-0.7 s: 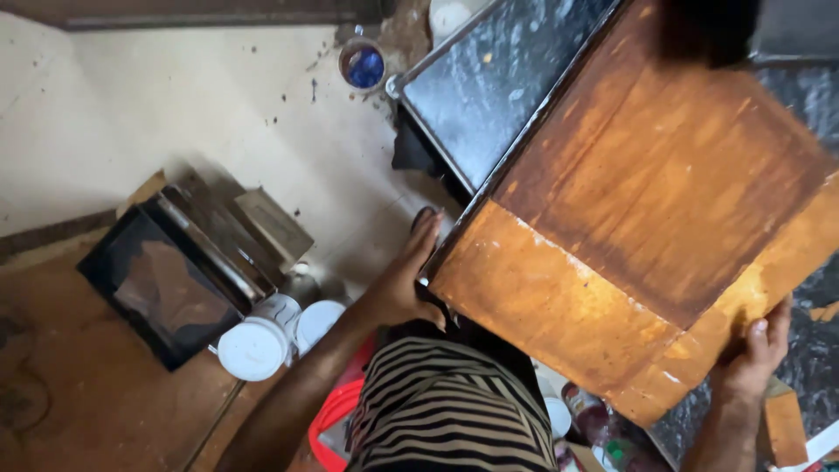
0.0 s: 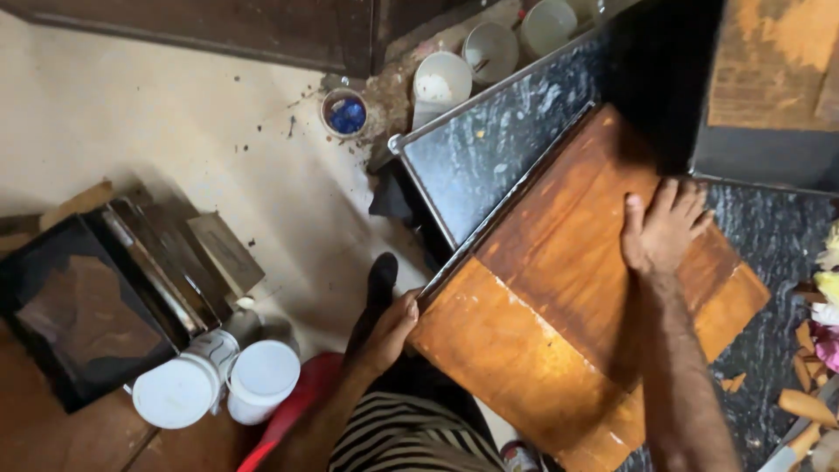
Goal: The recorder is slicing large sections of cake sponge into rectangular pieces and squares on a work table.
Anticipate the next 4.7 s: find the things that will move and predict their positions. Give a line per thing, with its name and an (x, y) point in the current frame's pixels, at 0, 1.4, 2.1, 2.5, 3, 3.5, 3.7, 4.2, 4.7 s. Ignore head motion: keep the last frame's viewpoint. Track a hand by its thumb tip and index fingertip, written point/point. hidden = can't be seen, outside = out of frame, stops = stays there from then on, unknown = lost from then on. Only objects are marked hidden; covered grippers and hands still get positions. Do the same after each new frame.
large sponge cake sheet on tray: (577, 295) (474, 233) stops
long knife with dark wooden handle: hidden (739, 445) (690, 439) (713, 447) (690, 430) (683, 433) (683, 428) (675, 434) (675, 421)
rectangular brown-topped cake block: hidden (747, 440) (732, 436) (707, 427) (719, 427) (714, 430) (718, 434) (725, 441) (724, 443)
left hand: (413, 307)/(428, 292) (703, 470)/(684, 405) (727, 440)/(741, 395) (708, 408)/(721, 389) (715, 405)/(735, 394) (717, 403)/(726, 387) (722, 405)/(727, 392) stops
right hand: (630, 200)/(672, 178) outside outside outside outside outside outside outside outside/(667, 467)

